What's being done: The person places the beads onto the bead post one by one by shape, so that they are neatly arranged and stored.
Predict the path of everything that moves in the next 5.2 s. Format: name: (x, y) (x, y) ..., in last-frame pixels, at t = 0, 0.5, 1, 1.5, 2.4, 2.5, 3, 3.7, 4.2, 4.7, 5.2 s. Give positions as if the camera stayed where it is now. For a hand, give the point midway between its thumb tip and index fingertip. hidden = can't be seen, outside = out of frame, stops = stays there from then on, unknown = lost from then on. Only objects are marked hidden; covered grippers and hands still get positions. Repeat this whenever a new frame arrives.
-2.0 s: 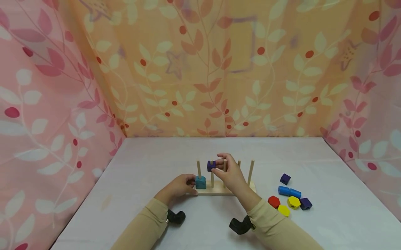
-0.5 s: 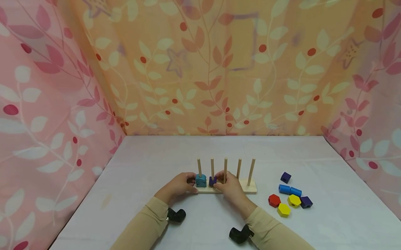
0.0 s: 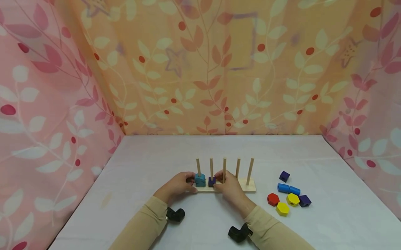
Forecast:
purple cube bead: (305, 201) (305, 201) (305, 201) (305, 201) (305, 201) (305, 201) (304, 200) (307, 200) (298, 180) (281, 165) (266, 155)
right hand: (214, 182) (216, 178) (225, 177) (257, 173) (303, 190) (302, 191) (300, 198) (305, 198) (297, 178) (281, 163) (265, 154)

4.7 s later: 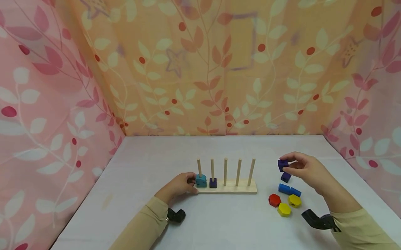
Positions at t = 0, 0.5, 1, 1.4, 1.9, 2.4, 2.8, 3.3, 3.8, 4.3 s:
purple cube bead: (283, 165) (268, 155) (244, 153) (224, 153) (214, 154) (212, 157) (212, 164) (213, 175) stops
right hand: (282, 164) (266, 154) (244, 153) (223, 154) (213, 154) (211, 158) (214, 159) (213, 175) (214, 179) (215, 177)

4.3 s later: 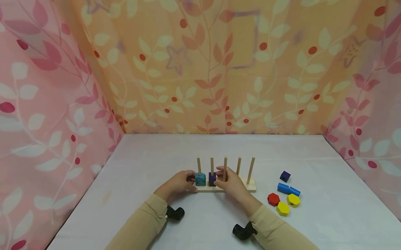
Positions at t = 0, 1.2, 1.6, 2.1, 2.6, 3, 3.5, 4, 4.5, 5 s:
purple cube bead: (285, 176) (285, 176) (286, 176) (288, 179) (287, 168) (278, 159) (251, 150) (223, 150) (213, 153) (212, 158)
right hand: (215, 176) (284, 172) (285, 177) (285, 178) (285, 168) (276, 159) (250, 151) (223, 152) (212, 154) (212, 156)

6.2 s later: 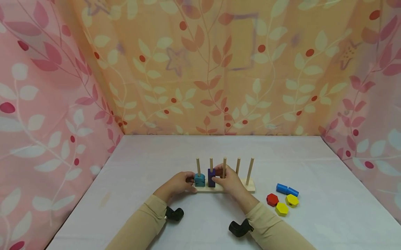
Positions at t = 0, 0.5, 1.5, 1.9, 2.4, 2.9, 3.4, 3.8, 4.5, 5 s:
blue cylinder bead: (282, 189) (282, 189) (282, 189) (282, 189) (282, 188) (282, 187) (275, 166) (264, 152) (238, 148) (227, 153)
right hand: (213, 175) (219, 172) (270, 175) (281, 184) (281, 190) (281, 189) (273, 167) (262, 153) (236, 148) (225, 154)

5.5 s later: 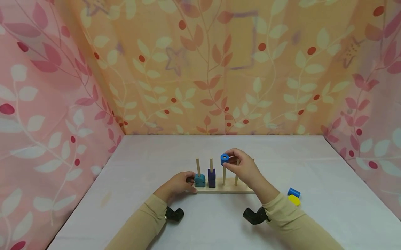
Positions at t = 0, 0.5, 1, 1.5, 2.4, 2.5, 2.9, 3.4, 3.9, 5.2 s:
blue cylinder bead: (224, 160) (225, 164) (224, 171) (224, 178) (224, 182) stops
blue cylinder bead: (294, 192) (294, 192) (294, 192) (294, 192) (294, 192) (294, 192) (294, 192) (294, 192) (294, 192) (292, 182)
right hand: (222, 160) (226, 160) (225, 172) (225, 180) (227, 180) (228, 179) (236, 177) (258, 179) (287, 182) (290, 185)

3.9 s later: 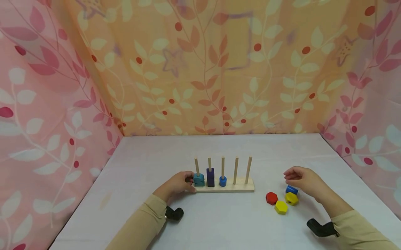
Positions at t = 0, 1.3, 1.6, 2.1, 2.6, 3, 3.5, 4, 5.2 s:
blue cylinder bead: (292, 190) (290, 179) (283, 169) (265, 152) (245, 147) (231, 149) (224, 151) (223, 156) (223, 173)
right hand: (285, 180) (288, 183) (281, 169) (264, 151) (243, 147) (230, 149) (223, 152) (223, 154) (223, 173)

